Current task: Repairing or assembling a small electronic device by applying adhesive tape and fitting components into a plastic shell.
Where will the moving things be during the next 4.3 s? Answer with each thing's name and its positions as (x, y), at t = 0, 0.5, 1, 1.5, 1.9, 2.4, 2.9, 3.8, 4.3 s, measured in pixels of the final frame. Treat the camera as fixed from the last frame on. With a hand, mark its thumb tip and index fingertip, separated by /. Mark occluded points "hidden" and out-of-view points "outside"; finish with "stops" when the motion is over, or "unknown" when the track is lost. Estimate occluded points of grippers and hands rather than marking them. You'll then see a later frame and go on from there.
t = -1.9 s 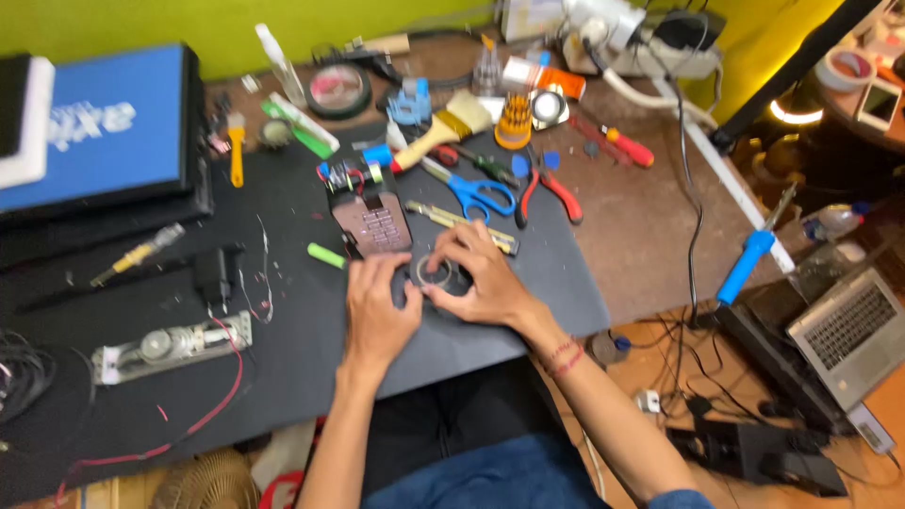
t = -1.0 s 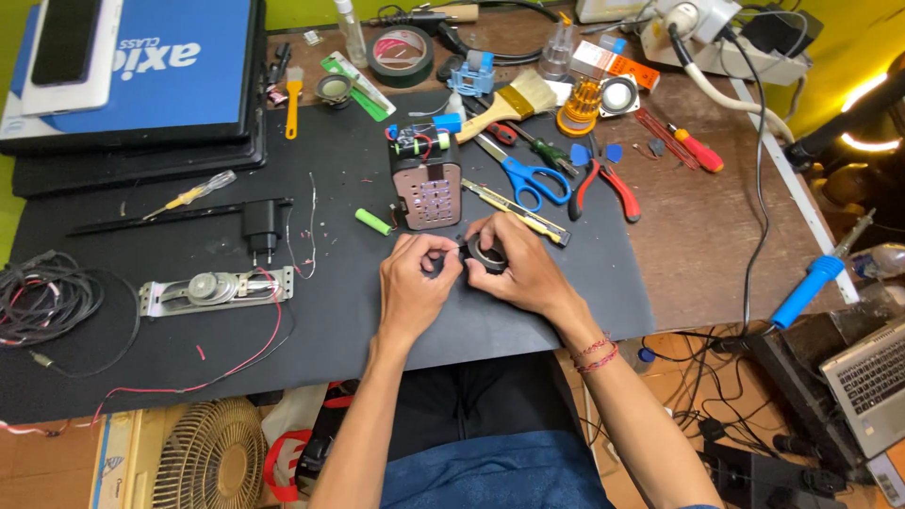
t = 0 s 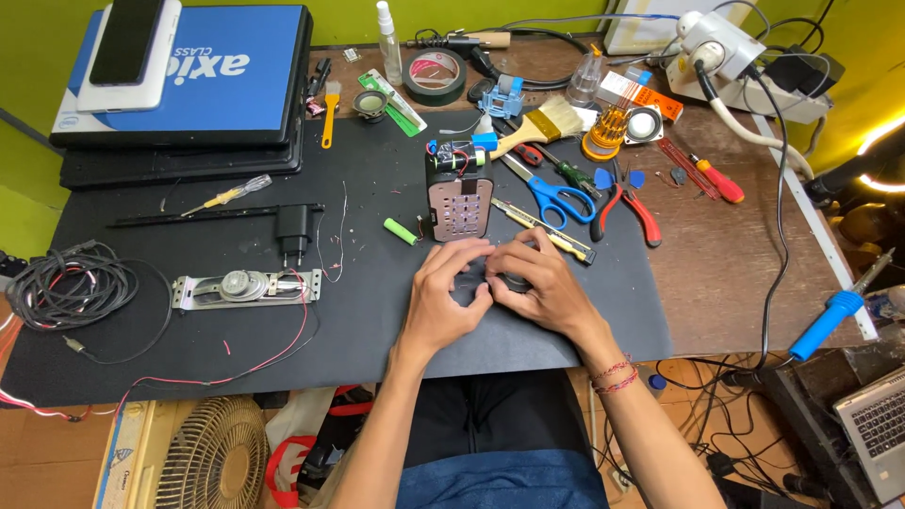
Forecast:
left hand: (485, 287)/(497, 247) (486, 281)/(489, 261) (483, 272)/(480, 271) (470, 278)/(471, 278) (469, 279)/(468, 277) (467, 280)/(465, 277) (454, 274)/(459, 272) (464, 284)/(421, 234) (484, 288)/(483, 274)
right hand: (489, 276)/(490, 278) (490, 271)/(494, 273) (484, 271)/(492, 271) (473, 282)/(477, 279) (474, 288)/(476, 285) (474, 290)/(475, 287) (479, 278)/(484, 273) (493, 280)/(496, 277) (490, 287)/(494, 287)

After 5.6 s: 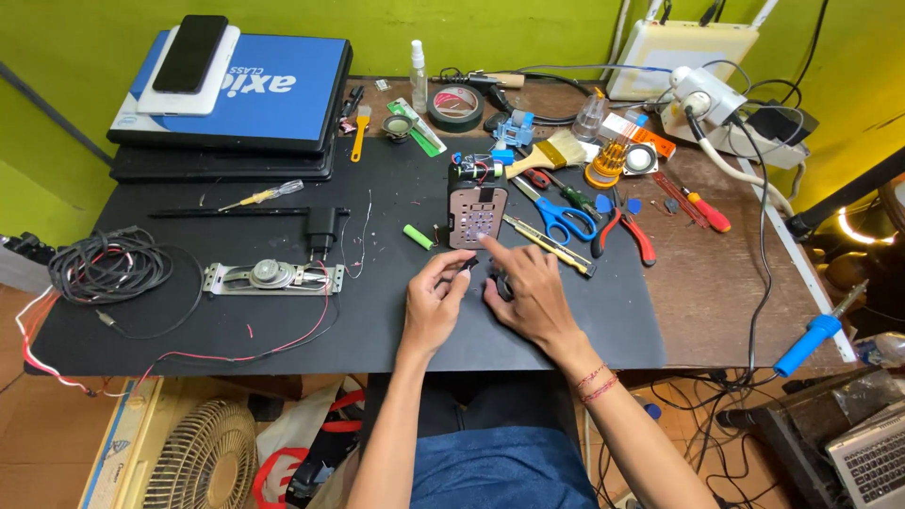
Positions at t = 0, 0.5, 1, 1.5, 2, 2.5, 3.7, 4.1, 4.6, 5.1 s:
short strip of black tape: (468, 264) (480, 271) (474, 272) (471, 263) (474, 255) (471, 232) (470, 153) (468, 154) (464, 156) (459, 139)
left hand: (467, 276)/(474, 256) (472, 279)/(486, 270) (472, 282)/(483, 267) (453, 269)/(439, 233) (473, 266)/(469, 259) (471, 240)/(463, 226) (472, 171)/(467, 165) (466, 173)/(460, 168) (459, 170)/(455, 168) (451, 171)/(447, 161)
right hand: (492, 279)/(481, 233) (487, 274)/(487, 268) (482, 276)/(486, 270) (480, 260)/(485, 262) (479, 246)/(487, 246) (472, 242)/(476, 209) (481, 159)/(480, 155) (474, 156)/(475, 149) (470, 156)/(472, 149) (456, 140)/(463, 130)

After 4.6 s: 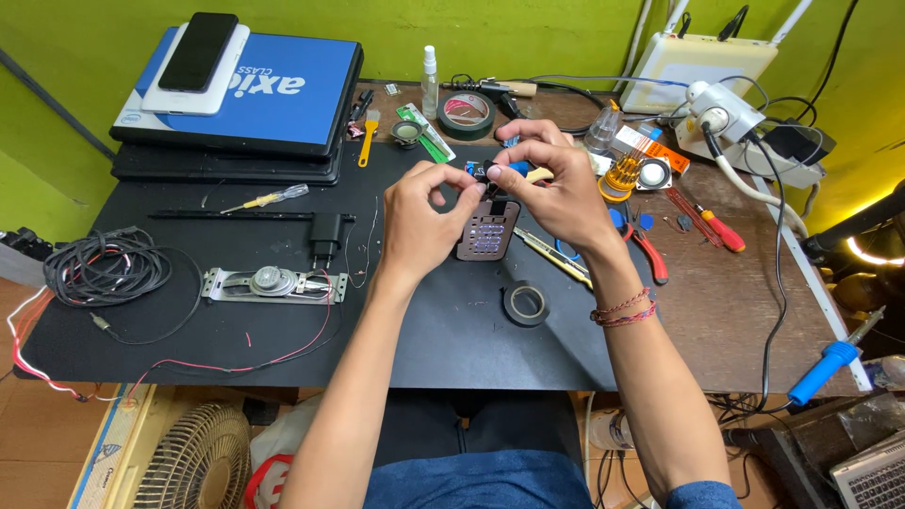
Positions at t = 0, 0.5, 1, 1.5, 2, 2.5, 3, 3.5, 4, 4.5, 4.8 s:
left hand: (477, 189)/(473, 186) (468, 189)/(465, 178) (451, 206)/(453, 189) (464, 189)/(463, 170) (473, 186)/(469, 176) (462, 184)/(462, 179) (467, 195)/(468, 172) (483, 207)/(489, 147) (484, 206)/(480, 144) (495, 209)/(475, 142) (493, 207)/(476, 146)
right hand: (489, 174)/(492, 168) (477, 158)/(484, 148) (488, 162)/(494, 163) (478, 170)/(483, 169) (479, 167)/(482, 165) (481, 165)/(485, 161) (503, 162)/(509, 161) (501, 179)/(501, 176) (498, 182)/(499, 180) stops

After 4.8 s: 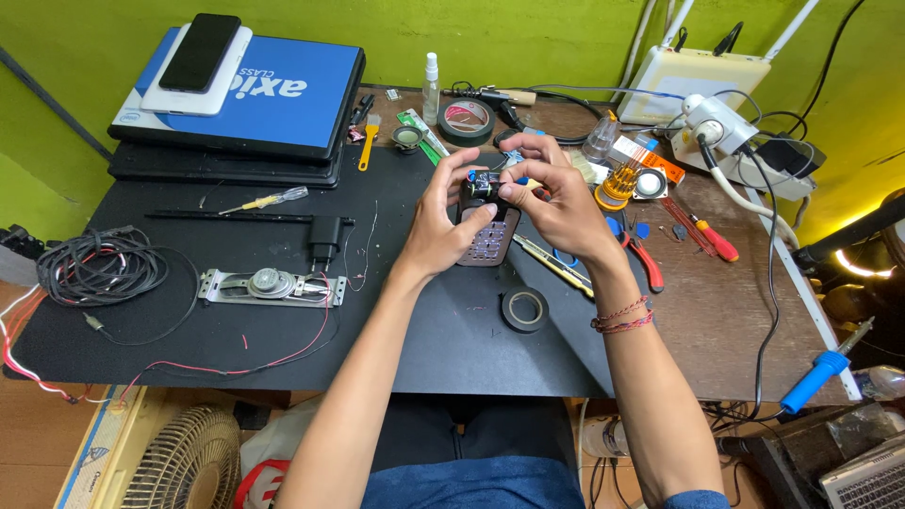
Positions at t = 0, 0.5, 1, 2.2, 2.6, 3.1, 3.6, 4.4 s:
left hand: (493, 211)/(478, 151) (495, 208)/(477, 155) (496, 207)/(478, 157) (494, 204)/(475, 161) (493, 202)/(477, 164) (493, 200)/(465, 160) (494, 198)/(463, 158) (503, 188)/(465, 158)
right hand: (496, 191)/(499, 187) (492, 187)/(498, 181) (488, 197)/(502, 177) (493, 196)/(507, 161) (498, 194)/(511, 163) (496, 189)/(508, 165) (488, 179)/(507, 166) (499, 181)/(498, 159)

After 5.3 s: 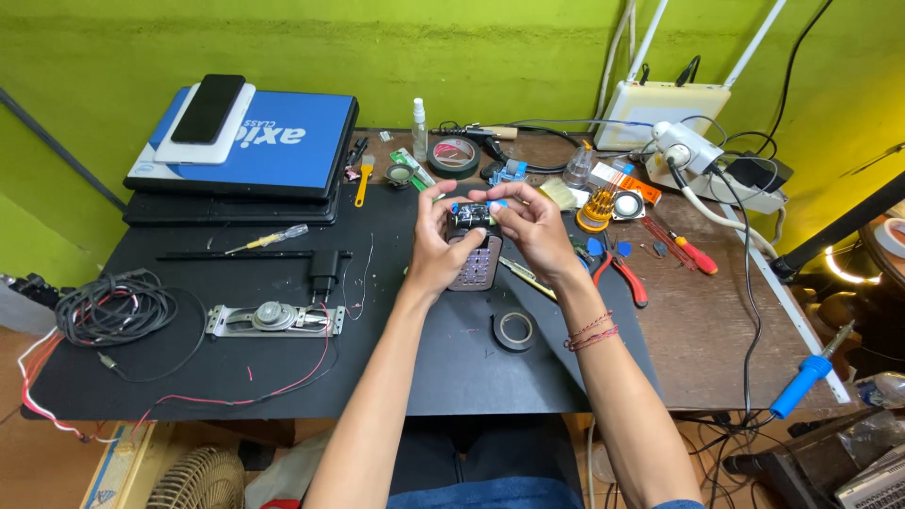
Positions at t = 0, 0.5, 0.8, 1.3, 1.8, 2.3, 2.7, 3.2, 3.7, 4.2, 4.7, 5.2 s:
black electrical tape roll: (513, 329) (513, 329) (513, 329) (513, 329) (513, 329) (529, 314) (533, 309) (546, 308) (541, 314) (539, 318) (536, 313) (539, 311)
left hand: (485, 235)/(455, 186) (482, 229)/(455, 187) (487, 228)/(458, 189) (495, 233)/(462, 186) (502, 291)/(515, 290) (499, 307)/(511, 301) (505, 298)/(509, 297) (499, 300)/(496, 302) (503, 304)/(490, 254) (514, 313)/(517, 302) (506, 303)/(506, 301) (509, 310)/(513, 303)
right hand: (489, 207)/(487, 187) (501, 201)/(498, 182) (500, 206)/(499, 181) (506, 212)/(508, 186) (522, 256)/(522, 242) (515, 330)/(525, 299) (517, 316)/(522, 289) (524, 309)/(532, 285) (522, 306)/(522, 306) (518, 309)/(520, 311) (512, 313)/(520, 300) (511, 308)/(519, 307)

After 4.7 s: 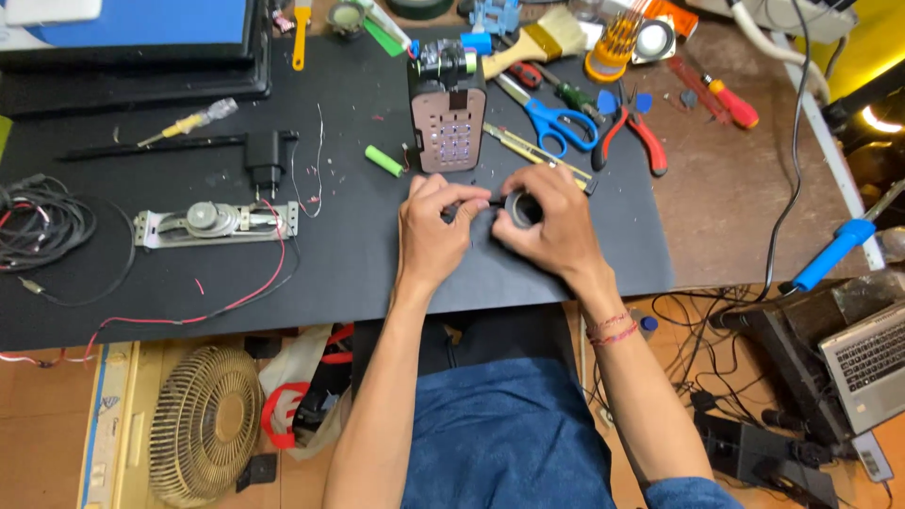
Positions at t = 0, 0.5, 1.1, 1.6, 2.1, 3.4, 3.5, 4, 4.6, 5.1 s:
short strip of black tape: hidden hidden hidden (463, 184) (476, 197) (476, 121) (476, 132) (450, 101) (447, 58) (447, 67)
left hand: (487, 200)/(488, 197) (491, 207)/(496, 199) (481, 207)/(483, 205) (460, 189)/(470, 181) (471, 203)/(484, 187) (452, 148)/(458, 134) (449, 147)/(451, 139) (424, 98)/(411, 73) (430, 63)/(421, 67) (425, 66)/(391, 31)
right hand: (495, 211)/(505, 194) (493, 206)/(503, 204) (487, 212)/(491, 212) (498, 206)/(503, 203) (494, 195)/(497, 187) (457, 147)/(492, 97) (465, 140)/(516, 72) (465, 96)/(469, 90) (465, 55)/(475, 50) (464, 64)/(479, 63)

